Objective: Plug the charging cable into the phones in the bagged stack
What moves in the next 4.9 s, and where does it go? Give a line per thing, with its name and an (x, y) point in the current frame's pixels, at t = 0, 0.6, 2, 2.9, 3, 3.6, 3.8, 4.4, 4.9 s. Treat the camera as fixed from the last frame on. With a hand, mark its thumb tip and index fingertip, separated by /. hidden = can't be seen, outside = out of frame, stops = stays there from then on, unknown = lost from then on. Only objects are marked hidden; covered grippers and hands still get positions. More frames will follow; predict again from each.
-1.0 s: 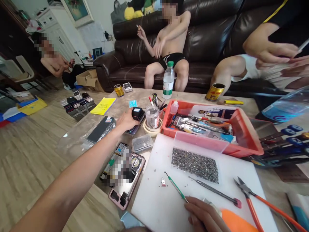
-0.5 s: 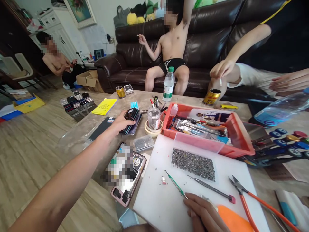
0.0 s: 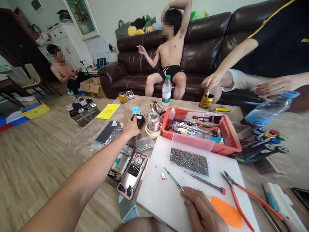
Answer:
rubber-banded stack of phones: (138, 122) (118, 122) outside outside outside outside outside outside hidden
left hand: (140, 134)/(136, 116) (123, 127)/(120, 111) outside unknown
right hand: (188, 199)/(181, 193) (192, 205)/(180, 192) outside unknown

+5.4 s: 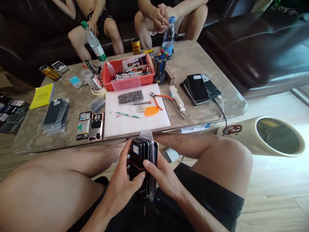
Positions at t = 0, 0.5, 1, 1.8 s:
left hand: (143, 169)/(130, 140) (133, 175)/(127, 145) (131, 170)/(127, 145) (138, 150)/(137, 141)
right hand: (144, 160)/(140, 147) (145, 159)/(144, 153) (144, 155)/(144, 151) (151, 141)/(145, 142)

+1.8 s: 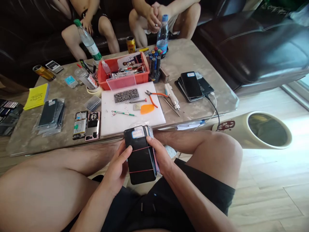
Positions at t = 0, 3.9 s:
rubber-banded stack of phones: (141, 155) (149, 98)
dark charging cable: (217, 113) outside
left hand: (133, 146)/(133, 138) (118, 55)/(148, 43)
right hand: (145, 136)/(140, 138) outside

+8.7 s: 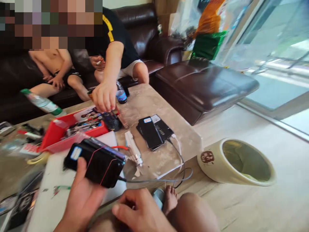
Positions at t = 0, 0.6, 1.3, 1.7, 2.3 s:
rubber-banded stack of phones: (96, 162) (83, 179) (98, 193) (103, 195) (106, 193)
dark charging cable: (175, 180) (172, 216) (164, 230) (167, 217) (169, 223)
left hand: (84, 160)/(94, 149) (66, 170)/(85, 159) (92, 177)/(102, 175) (102, 183)/(105, 185) (94, 184)/(91, 170)
right hand: (115, 205)/(118, 215) (105, 217)/(107, 231) (108, 227)/outside (114, 227)/outside (124, 202)/(126, 217)

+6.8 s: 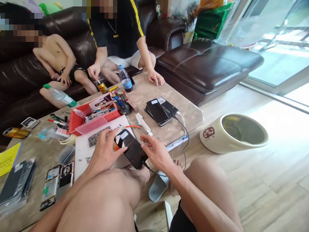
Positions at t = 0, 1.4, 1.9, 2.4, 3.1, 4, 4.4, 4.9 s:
dark charging cable: (185, 164) (184, 154) hidden hidden (190, 157) (189, 154) stops
right hand: (143, 145)/(139, 138) (161, 160)/(154, 155) unknown

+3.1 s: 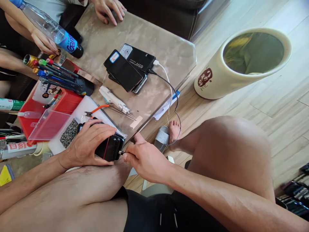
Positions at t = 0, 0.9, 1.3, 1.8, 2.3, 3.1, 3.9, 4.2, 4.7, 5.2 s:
dark charging cable: (180, 122) (177, 120) (178, 117) (181, 117) (180, 117) (182, 115) (185, 123) (187, 123) stops
left hand: (114, 159)/(118, 134) (115, 157)/(118, 134) (116, 156)/(119, 135) (116, 157)/(120, 135) (119, 158)/(121, 135) (119, 158)/(122, 135) (115, 155)/(122, 134) (116, 151)/(127, 136) (112, 153)/(119, 135) (111, 153)/(118, 135)
right hand: (125, 155)/(129, 163) (124, 152)/(130, 161) (124, 154)/(129, 160) (127, 154)/(128, 159) (128, 153)/(127, 159) (128, 153)/(128, 158) (132, 154)/(135, 162) (131, 151)/(133, 158) (126, 150)/(127, 158) (127, 147)/(129, 154)

